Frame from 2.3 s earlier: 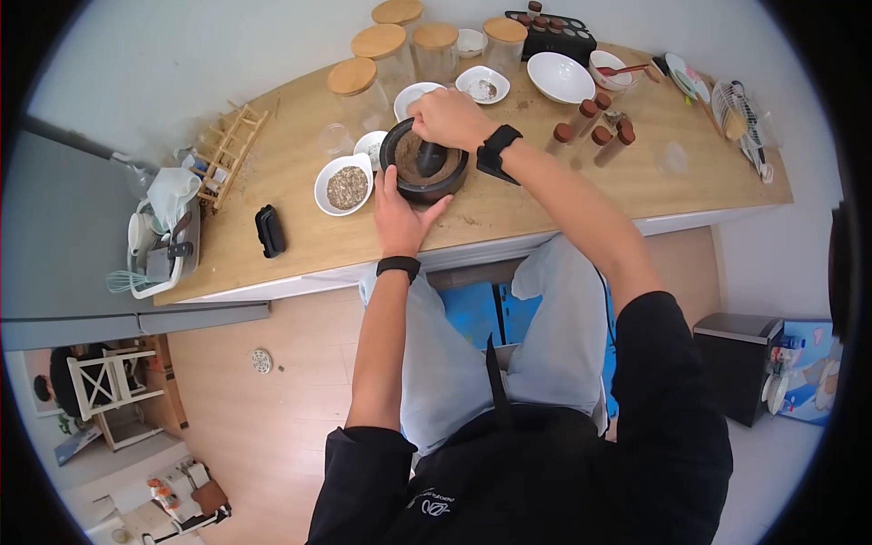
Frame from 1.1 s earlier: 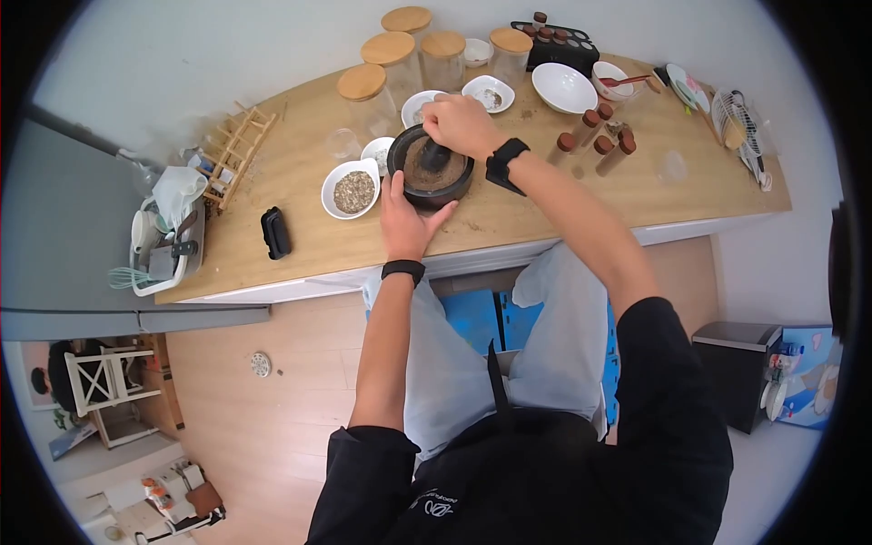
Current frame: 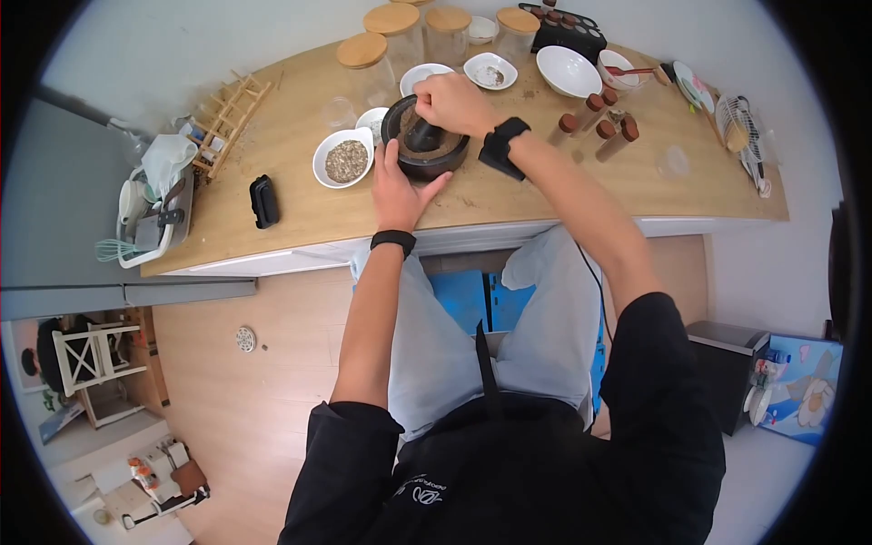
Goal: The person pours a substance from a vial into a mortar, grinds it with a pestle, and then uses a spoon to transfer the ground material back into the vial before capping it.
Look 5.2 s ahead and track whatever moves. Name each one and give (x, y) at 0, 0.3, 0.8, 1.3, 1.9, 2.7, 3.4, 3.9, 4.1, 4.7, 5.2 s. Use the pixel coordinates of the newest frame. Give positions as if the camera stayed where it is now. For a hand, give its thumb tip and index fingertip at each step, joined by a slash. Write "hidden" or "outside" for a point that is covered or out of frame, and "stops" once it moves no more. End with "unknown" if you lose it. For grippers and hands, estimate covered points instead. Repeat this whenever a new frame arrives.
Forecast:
right hand: (423, 98)/(430, 99) (421, 98)/(426, 99) (421, 92)/(427, 96) (422, 99)/(427, 102) (421, 101)/(427, 104) (422, 101)/(428, 104) (437, 99)/(444, 98) (426, 95)/(435, 97) (433, 83)/(441, 86) (421, 97)/(431, 100) (424, 87)/(431, 90)

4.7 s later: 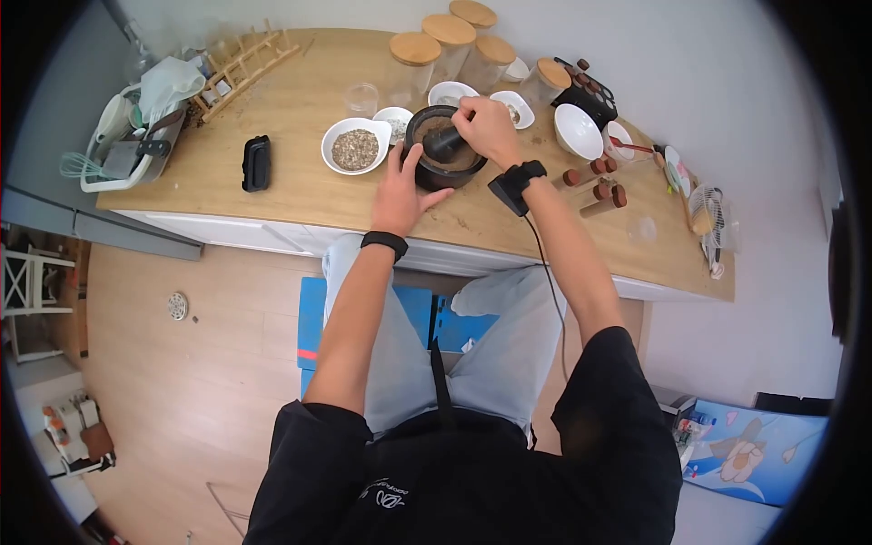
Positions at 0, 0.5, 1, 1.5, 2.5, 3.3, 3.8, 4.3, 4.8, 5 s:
dark stone pestle: (447, 139) (449, 132) (448, 142) (456, 144) (467, 131) (456, 134) (459, 138) (472, 131) (446, 140) (449, 138)
right hand: (457, 114)/(463, 119) (464, 105)/(467, 111) (463, 116)/(467, 120) (464, 115)/(470, 120) (481, 105)/(485, 111) (466, 102)/(472, 106) (464, 107)/(472, 110) (483, 106)/(488, 108) (462, 110)/(466, 112) (460, 112)/(463, 114)

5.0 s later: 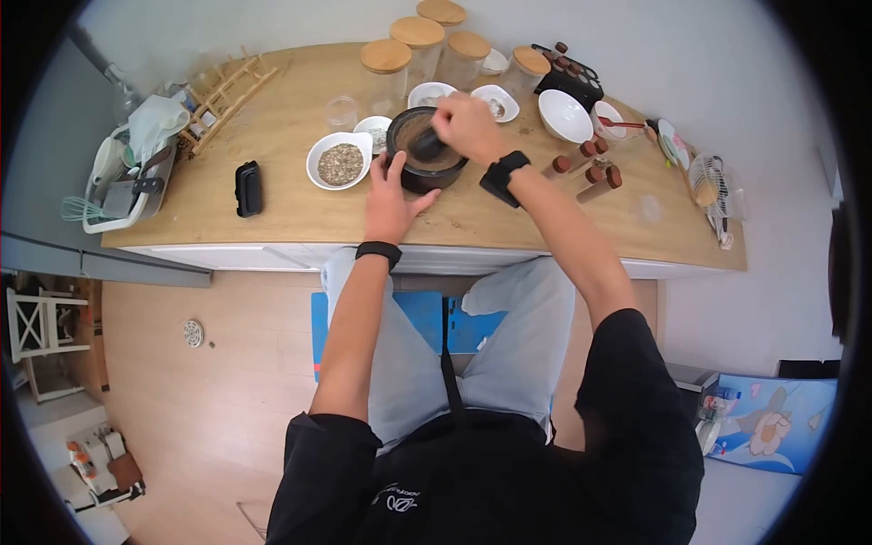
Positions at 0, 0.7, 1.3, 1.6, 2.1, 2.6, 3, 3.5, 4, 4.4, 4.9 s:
dark stone mortar: (426, 150) (429, 150) (439, 180) stops
dark stone pestle: (429, 140) (435, 134) (448, 169) (455, 180) (460, 173) (454, 172) (450, 176) (452, 167) (442, 171) stops
left hand: (434, 193)/(400, 151) (435, 193)/(399, 152) (449, 224)/(404, 176) (456, 230)/(405, 175) (458, 229)/(412, 175) (458, 225)/(412, 175) (459, 230)/(414, 181) (458, 226)/(412, 176) stops
right hand: (437, 114)/(441, 115) (432, 102)/(444, 101) (457, 134)/(467, 139) (461, 145)/(478, 149) (462, 140)/(467, 142) (447, 146)/(454, 147) (446, 149)/(452, 152) (453, 132)/(462, 134) (445, 138)/(454, 142) stops

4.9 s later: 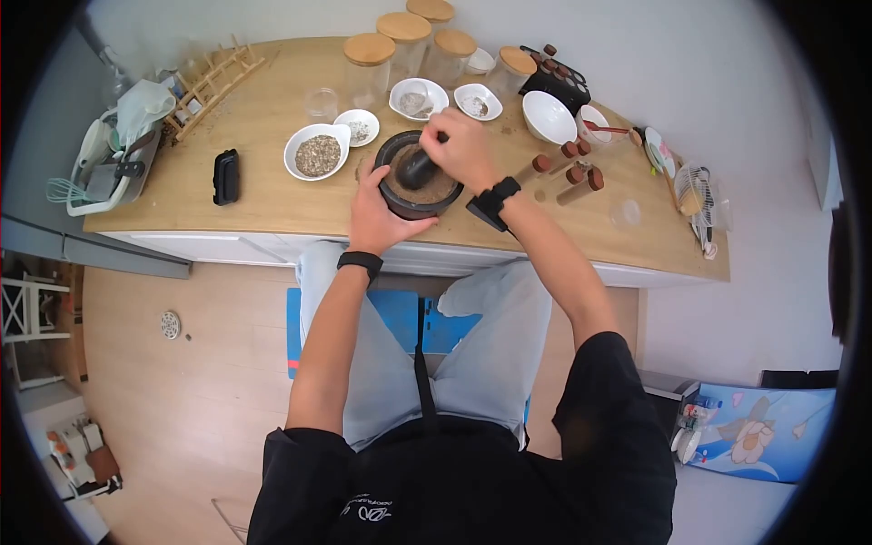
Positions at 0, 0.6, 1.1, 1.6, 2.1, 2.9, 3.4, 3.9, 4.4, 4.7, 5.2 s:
dark stone pestle: (420, 163) (426, 163) (431, 150) (429, 158) (427, 151) (429, 157) (420, 167) (423, 166) (414, 182) (429, 173) (433, 181)
right hand: (425, 130)/(433, 132) (420, 128)/(430, 130) (437, 116)/(447, 121) (422, 119)/(434, 122) (418, 122)/(428, 124) (428, 114)/(438, 119) (437, 126)/(446, 132) (439, 119)/(444, 129) (410, 164)/(422, 162) (432, 152)/(443, 151) (432, 155)/(444, 156)

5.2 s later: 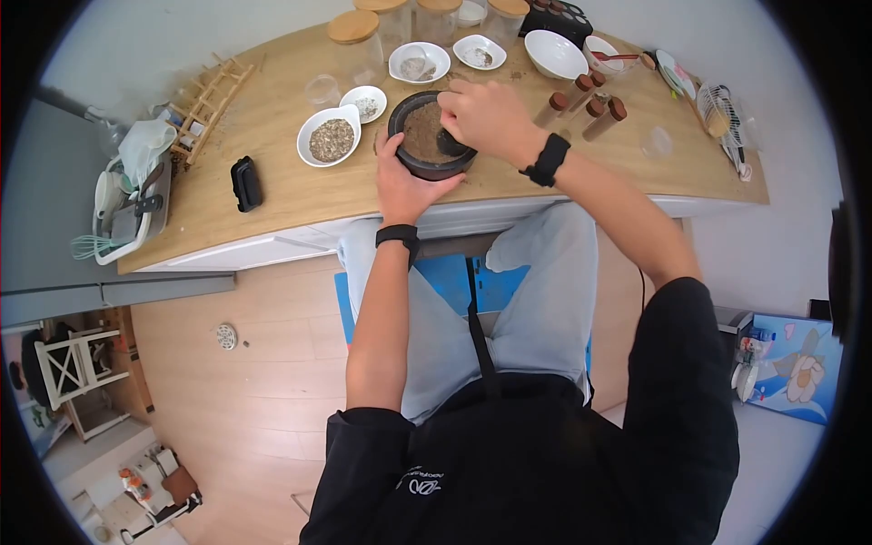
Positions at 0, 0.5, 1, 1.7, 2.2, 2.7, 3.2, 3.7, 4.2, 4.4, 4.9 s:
dark stone pestle: (451, 139) (439, 130) (446, 139) (436, 132) (432, 135) (426, 128) (434, 121) (547, 31) (556, 61) (552, 65) (532, 53)
right hand: (444, 113)/(456, 112) (448, 95)/(457, 101) (451, 121)/(463, 121) (445, 93)/(457, 96) (432, 106)/(441, 105) (428, 101)/(436, 100) (431, 89)/(445, 90) (549, 9)/(559, 14) (550, 47)/(551, 35) (550, 54)/(544, 40) (538, 61)/(529, 45)

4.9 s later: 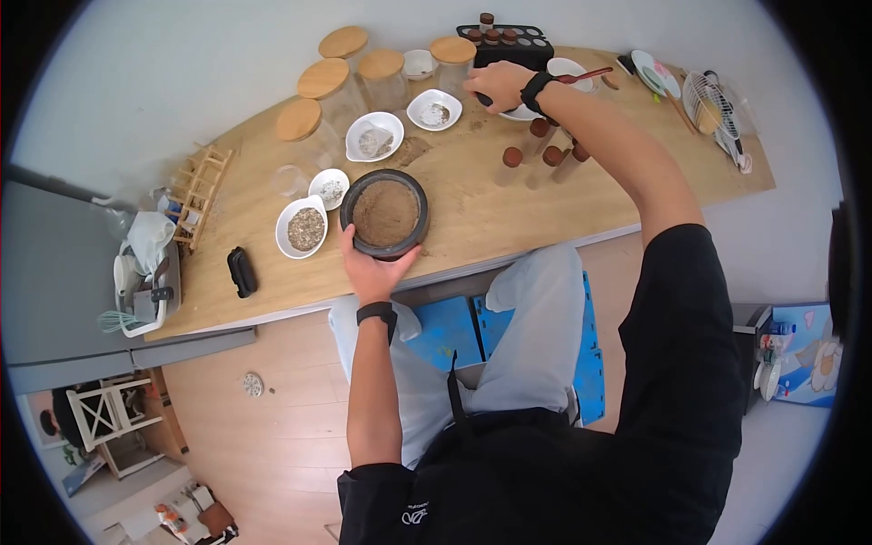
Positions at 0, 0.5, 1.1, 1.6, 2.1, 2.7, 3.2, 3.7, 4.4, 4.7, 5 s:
small glass vial: (545, 168) (545, 168) (539, 174) (547, 249) (500, 283) (484, 301) (465, 297) (436, 320) (305, 282) stops
brown vial cap: (552, 155) (552, 155) (544, 158) (542, 232) (499, 271) (504, 282) (485, 274) (484, 288) (482, 222) stops
left hand: (417, 248)/(351, 225) (415, 247)/(350, 225) (414, 248)/(349, 224) (480, 279)/(463, 260) (498, 296)/(491, 279) (500, 314)/(488, 300) (480, 308)/(466, 292) (454, 329)/(448, 328) (309, 260)/(315, 267) (318, 256)/(327, 267) (318, 257)/(329, 270)
right hand: (491, 109)/(479, 94) (487, 98)/(480, 79) (542, 176)/(548, 150) (524, 241)/(539, 223) (496, 256)/(494, 273) (491, 293)/(494, 280) (469, 271)/(485, 274) (482, 307)/(473, 293) (539, 211)/(556, 198) (636, 53)/(641, 57) (594, 54)/(598, 67)

